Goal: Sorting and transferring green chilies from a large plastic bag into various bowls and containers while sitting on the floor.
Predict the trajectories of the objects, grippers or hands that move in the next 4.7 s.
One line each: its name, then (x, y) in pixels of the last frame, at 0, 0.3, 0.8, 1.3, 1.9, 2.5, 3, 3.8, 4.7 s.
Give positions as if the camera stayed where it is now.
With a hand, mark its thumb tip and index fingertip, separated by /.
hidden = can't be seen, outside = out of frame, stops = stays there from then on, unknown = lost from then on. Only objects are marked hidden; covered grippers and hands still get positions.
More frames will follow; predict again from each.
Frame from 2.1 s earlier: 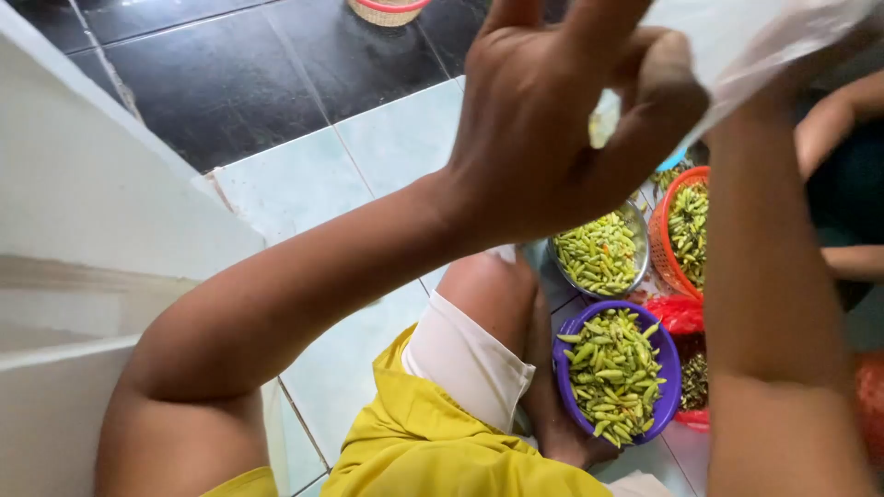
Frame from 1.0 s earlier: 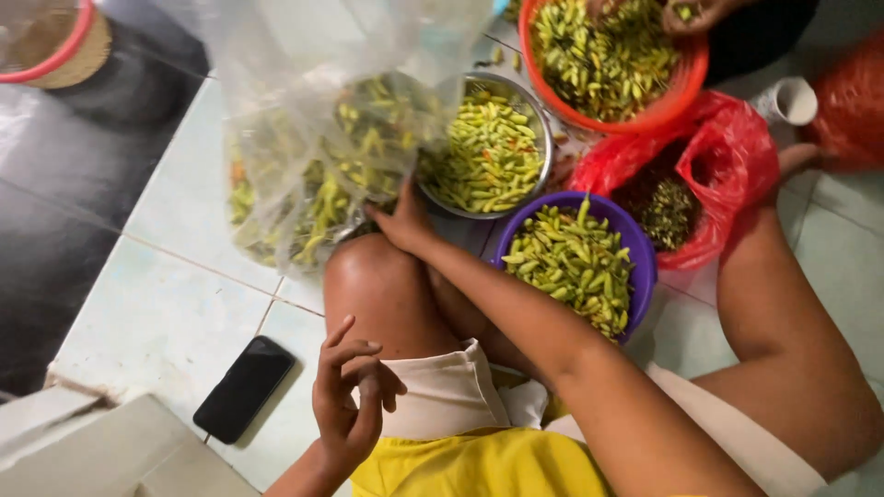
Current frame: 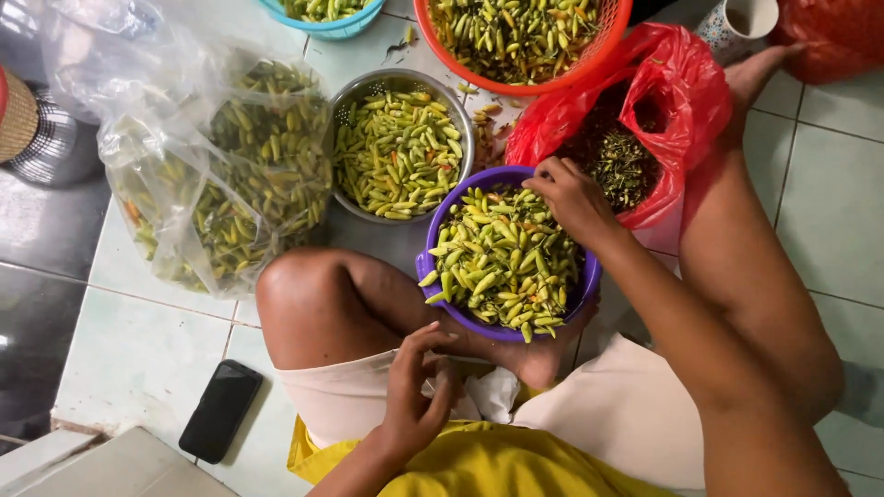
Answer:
green chili: hidden (531, 275) (501, 291) (459, 272) hidden hidden hidden hidden hidden
plump pale green chili: hidden hidden hidden hidden hidden (520, 249) (525, 282) (516, 290) (432, 220)
left hand: (446, 368)/(447, 338) (487, 321)/(496, 286) (490, 296)/(504, 279) (445, 268)/(469, 275) (444, 272)/(475, 266) (460, 277)/(491, 269) (499, 290)/(519, 283) (487, 284)/(504, 301) (408, 227)/(429, 221)
right hand: (542, 188)/(529, 183) (545, 286)/(524, 264) (516, 302)/(511, 299) (502, 336)/(502, 338) (539, 264)/(525, 249) (531, 265)/(535, 227) (535, 278)/(537, 268) (536, 283)/(528, 279) (529, 288)/(527, 263)

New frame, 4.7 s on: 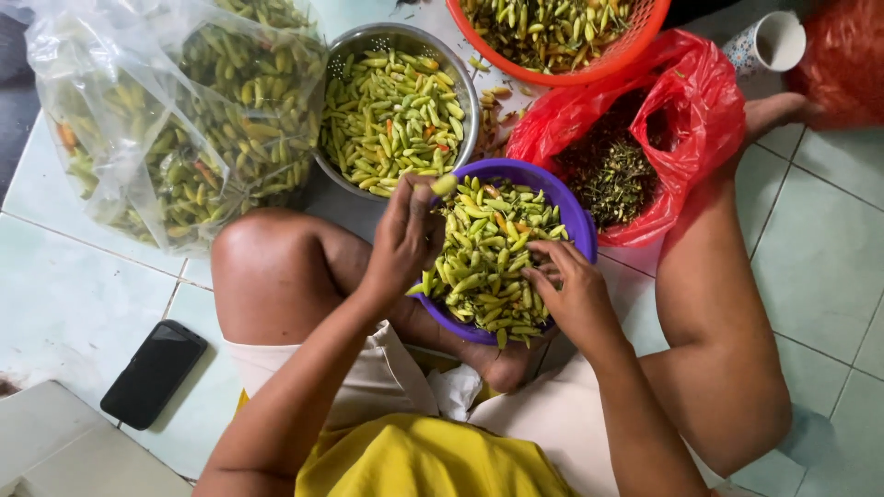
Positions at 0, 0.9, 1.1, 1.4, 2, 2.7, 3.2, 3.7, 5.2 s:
left hand: (417, 186)/(439, 184) (536, 254)/(548, 247) (544, 268)/(542, 256) (537, 261)/(533, 265) (472, 197)/(481, 221) (375, 114)/(393, 97) (523, 236)/(528, 208) (540, 242)/(544, 235) (540, 251)/(548, 227)
right hand: (528, 270)/(530, 245) (541, 284)/(540, 264) (548, 281)/(547, 266) (549, 284)/(550, 286) (593, 240)/(581, 227) (545, 263)/(546, 253) (564, 253)/(565, 241) (559, 254)/(556, 256) (555, 258)/(550, 245)

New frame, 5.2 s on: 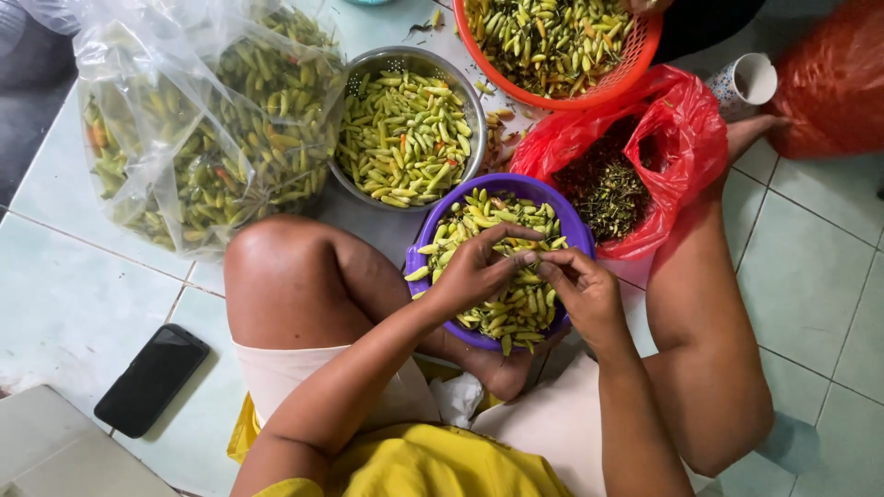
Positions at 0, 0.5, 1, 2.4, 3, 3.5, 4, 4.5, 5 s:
left hand: (530, 257)/(537, 236) (534, 256)/(532, 249) (491, 211)/(493, 219) (530, 258)/(534, 236) (512, 227)/(515, 234) (541, 315)/(535, 325) (530, 357)/(539, 342) (524, 347)/(527, 336) (485, 193)/(483, 178)
right hand: (542, 266)/(537, 255) (541, 261)/(542, 259) (591, 239)/(582, 227) (540, 265)/(545, 246) (541, 273)/(543, 279) (392, 232)/(390, 227) (424, 238)/(432, 236) (388, 187)/(372, 170) (617, 303)/(622, 282)

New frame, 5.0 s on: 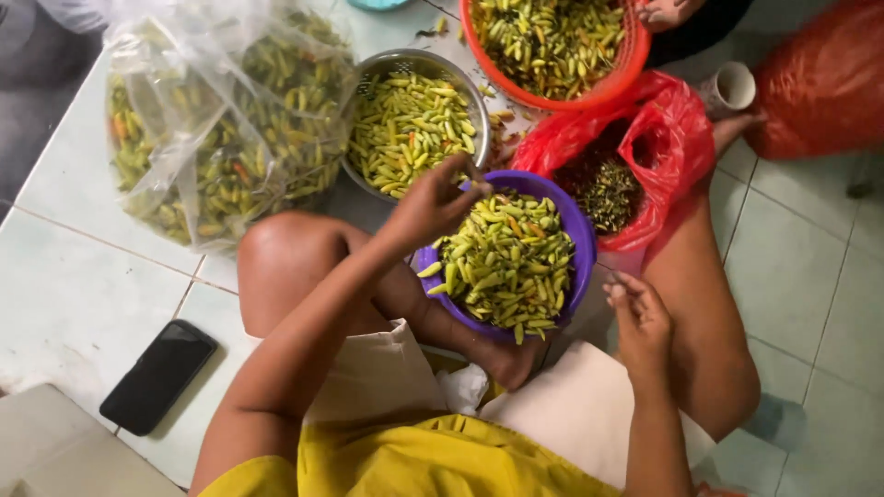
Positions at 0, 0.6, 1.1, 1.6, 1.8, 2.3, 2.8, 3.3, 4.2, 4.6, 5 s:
left hand: (484, 190)/(482, 179) (446, 167)/(444, 159) (490, 220)/(488, 204) (598, 288)/(592, 268) (600, 282)/(599, 278) (579, 279)/(594, 297) (528, 247)/(552, 252) (528, 251)/(553, 248) (553, 260)/(572, 256) (554, 260)/(579, 258) (525, 251)/(551, 242)
right hand: (610, 288)/(612, 270) (585, 280)/(574, 262) (593, 268)/(590, 252) (589, 292)/(591, 283) (582, 292)/(584, 288) (584, 306)/(585, 308) (610, 266)/(610, 248) (577, 271)/(573, 258) (574, 276)/(574, 270) (575, 281)/(570, 277) (637, 236)/(651, 210)

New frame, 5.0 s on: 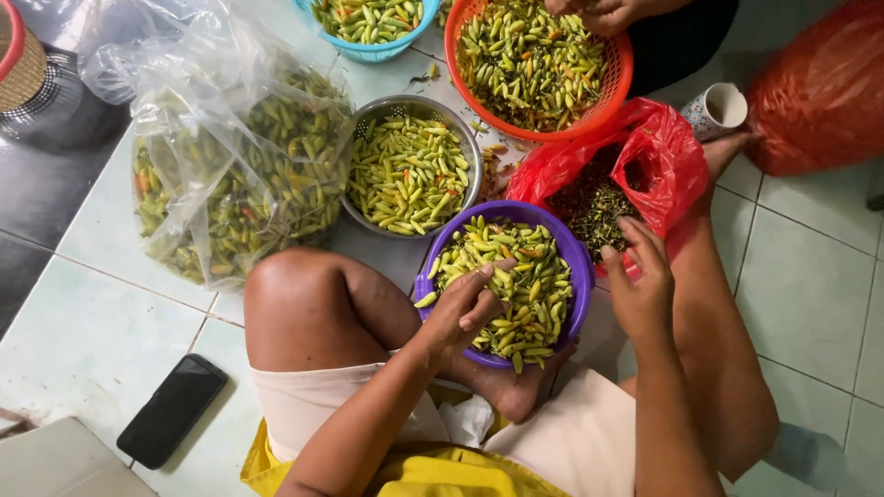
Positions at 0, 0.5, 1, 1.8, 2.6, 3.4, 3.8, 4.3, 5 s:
left hand: (484, 270)/(514, 260) (517, 302)/(522, 256) (476, 275)/(469, 234) (444, 260)/(449, 225) (502, 290)/(521, 271) (477, 278)/(511, 271) (494, 298)/(509, 270) (410, 260)/(398, 211) (419, 262)/(433, 227)
right hand: (600, 254)/(616, 227) (527, 279)/(505, 283) (504, 239)/(504, 221) (536, 322)/(538, 309) (523, 286)/(523, 288) (605, 256)/(644, 230) (522, 288)/(520, 259) (464, 242)/(457, 218) (469, 315)/(462, 303)

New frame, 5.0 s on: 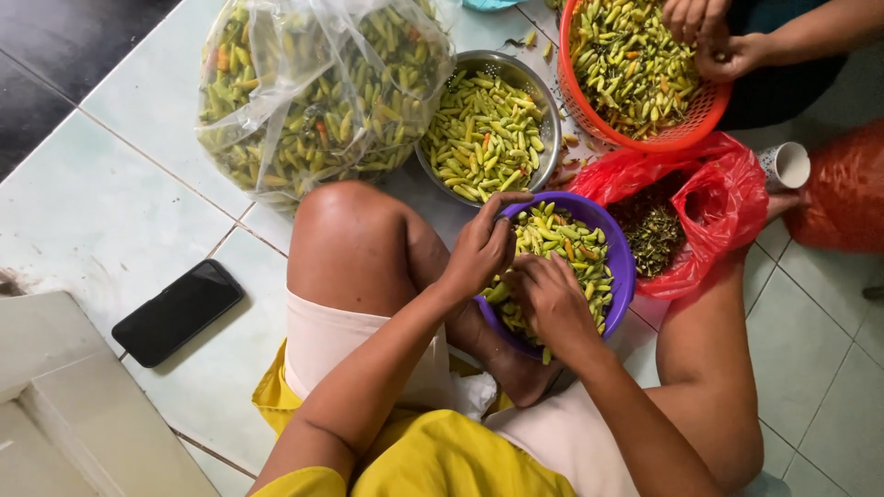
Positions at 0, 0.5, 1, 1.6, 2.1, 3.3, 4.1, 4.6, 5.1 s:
large green chili: hidden (593, 261) (572, 266) (572, 282) (560, 266) hidden hidden hidden hidden
green chili: hidden hidden hidden hidden hidden (525, 287) (566, 271) (565, 271) hidden
left hand: (500, 222)/(529, 193) (543, 258)/(568, 237) (571, 279)/(586, 278) (563, 278)/(587, 285) (552, 264)/(583, 266) (508, 221)/(529, 208) (538, 255)/(562, 242) (564, 281)/(583, 282) (533, 253)/(542, 251)
right hand: (516, 289)/(511, 275) (588, 284)/(598, 262) (570, 294)/(572, 289) (577, 307)/(584, 305) (667, 275)/(691, 252) (526, 288)/(534, 273) (564, 287)/(565, 265) (576, 294)/(569, 294) (651, 277)/(666, 254)

